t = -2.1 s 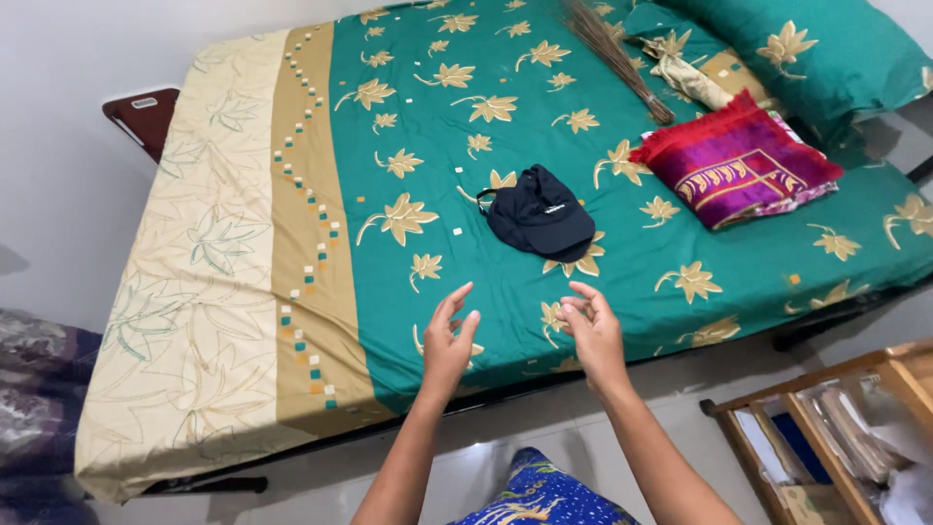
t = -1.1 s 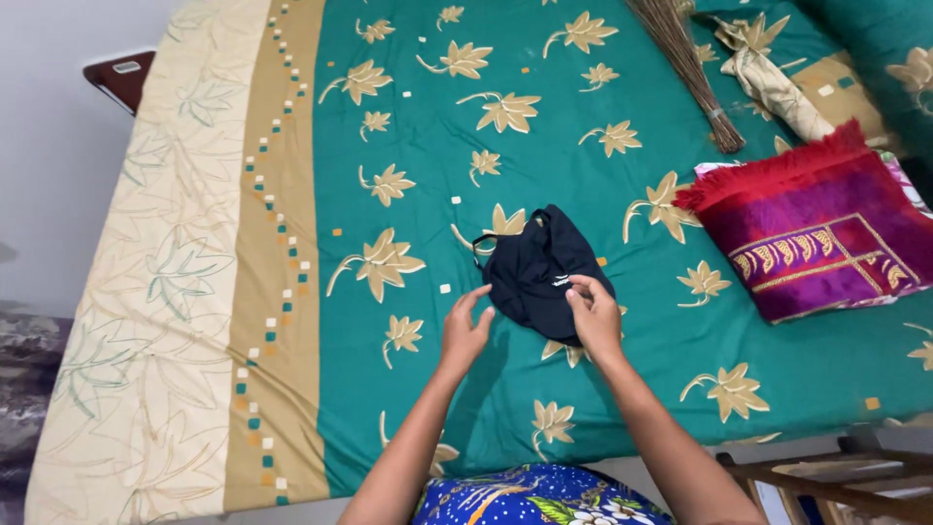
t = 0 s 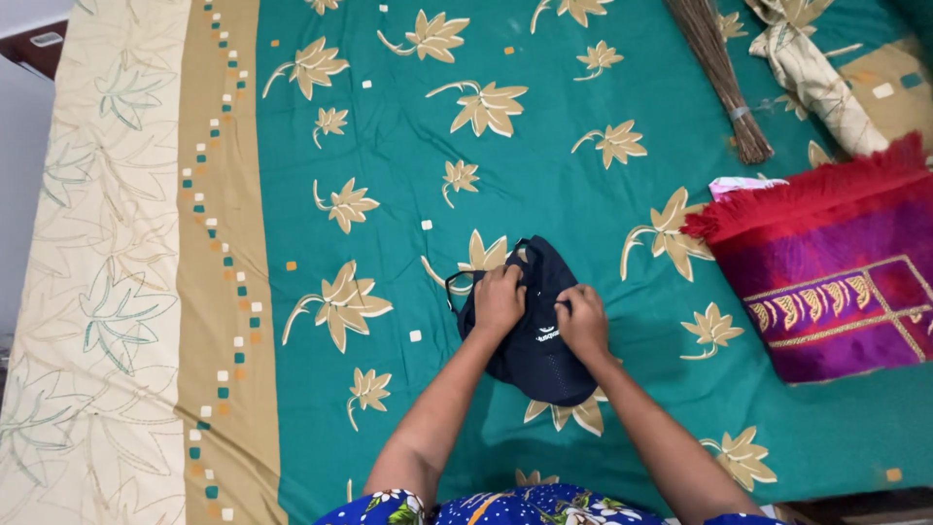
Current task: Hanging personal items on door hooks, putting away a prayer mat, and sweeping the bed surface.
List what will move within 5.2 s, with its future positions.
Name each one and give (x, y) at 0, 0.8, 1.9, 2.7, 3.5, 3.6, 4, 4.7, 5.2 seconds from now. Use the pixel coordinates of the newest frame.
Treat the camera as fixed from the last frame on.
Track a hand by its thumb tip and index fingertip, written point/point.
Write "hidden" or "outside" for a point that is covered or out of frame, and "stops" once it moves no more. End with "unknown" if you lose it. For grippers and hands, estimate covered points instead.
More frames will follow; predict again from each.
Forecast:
navy Husqvarna cap: (542, 321) (557, 334) (536, 351) (536, 419) outside outside outside outside outside
left hand: (523, 288)/(518, 275) (525, 318)/(516, 310) (499, 319)/(497, 310) (514, 375)/(520, 343) (498, 519)/(516, 497) outside/(512, 504) outside outside outside
right hand: (557, 305)/(562, 296) (594, 321)/(612, 294) (566, 360)/(570, 342) (563, 442)/(584, 429) (541, 524)/(542, 514) outside outside outside outside

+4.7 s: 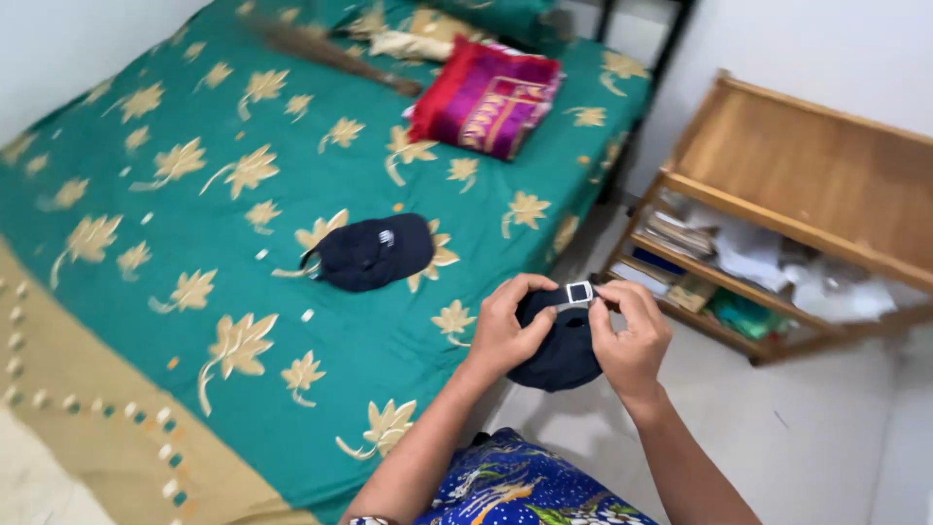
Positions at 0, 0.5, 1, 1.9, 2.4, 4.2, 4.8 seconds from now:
navy Husqvarna cap: (560, 347) (763, 427) outside outside outside hidden hidden
left hand: (551, 310)/(547, 286) (784, 376)/(791, 354) outside outside outside unknown
right hand: (599, 296)/(603, 290) (848, 391)/(864, 390) outside outside outside unknown

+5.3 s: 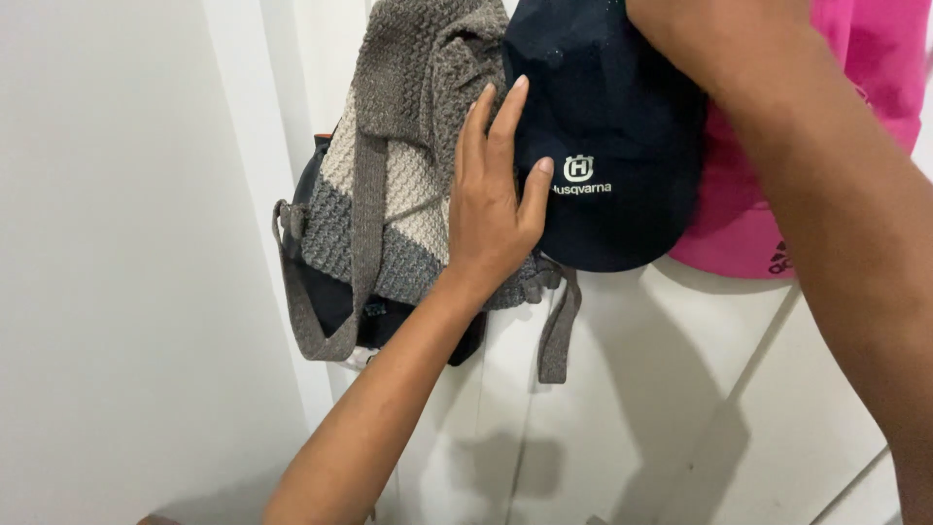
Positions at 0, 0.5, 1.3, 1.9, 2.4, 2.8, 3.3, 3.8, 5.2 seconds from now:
navy Husqvarna cap: (611, 133) (576, 170) hidden hidden hidden hidden hidden hidden hidden
left hand: (545, 161)/(517, 88) (549, 222)/(510, 165) outside unknown

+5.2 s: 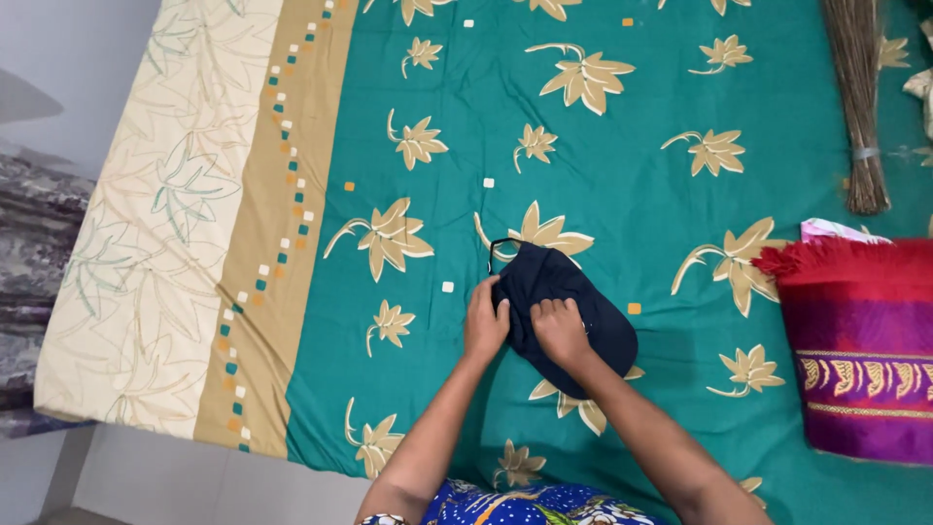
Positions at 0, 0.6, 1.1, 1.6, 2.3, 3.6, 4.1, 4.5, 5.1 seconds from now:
navy cap with small white logo: (563, 309) (564, 303) (547, 286) (563, 300) (582, 308) (545, 427) outside outside outside
left hand: (505, 300)/(496, 275) (509, 261)/(511, 251) (516, 239)/(519, 235) (545, 280)/(554, 260) (569, 323)/(540, 292) (519, 513)/(520, 481) (540, 497)/(542, 472) outside outside
right hand: (539, 319)/(540, 318) (561, 298)/(562, 282) (577, 306)/(578, 281) (588, 260)/(611, 219) (633, 258)/(617, 250) (617, 379)/(627, 346) outside/(601, 507) outside outside

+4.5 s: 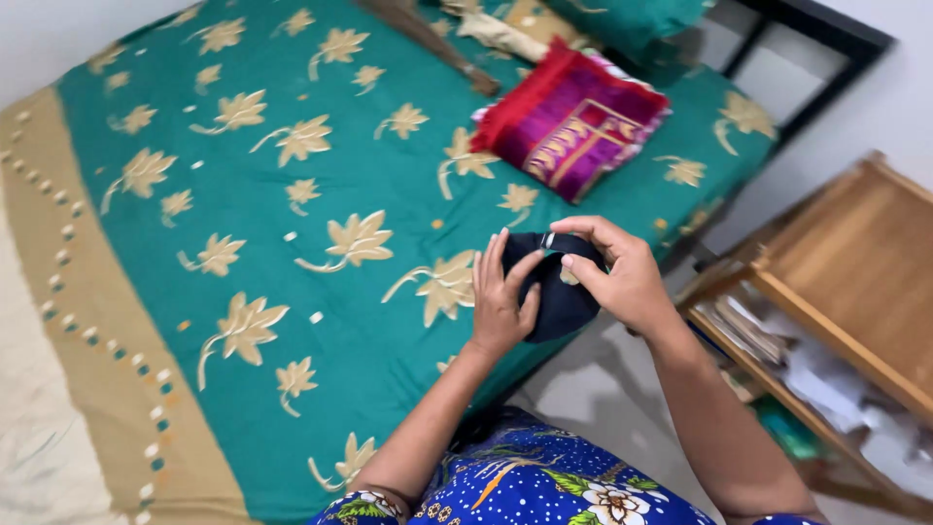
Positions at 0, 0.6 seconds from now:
navy cap with small white logo: (554, 292) (869, 414)
left hand: (536, 286)/(537, 251) (778, 369)/(793, 363)
right hand: (566, 262)/(557, 229) outside

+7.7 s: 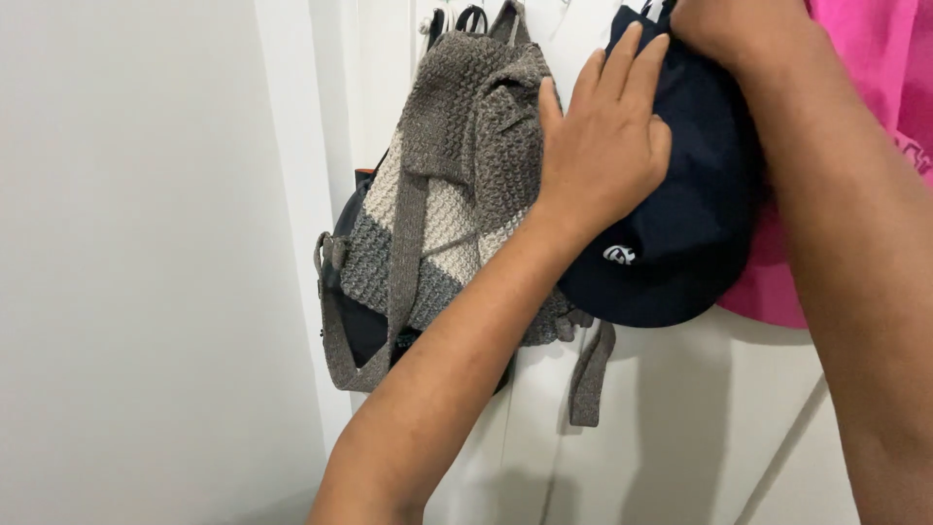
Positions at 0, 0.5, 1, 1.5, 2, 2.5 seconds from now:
navy cap with small white logo: (674, 182) (649, 186) (636, 223) hidden hidden hidden
left hand: (648, 124)/(655, 35) (619, 154)/(605, 81) (581, 171)/(561, 123) (407, 286)/(371, 238) outside outside

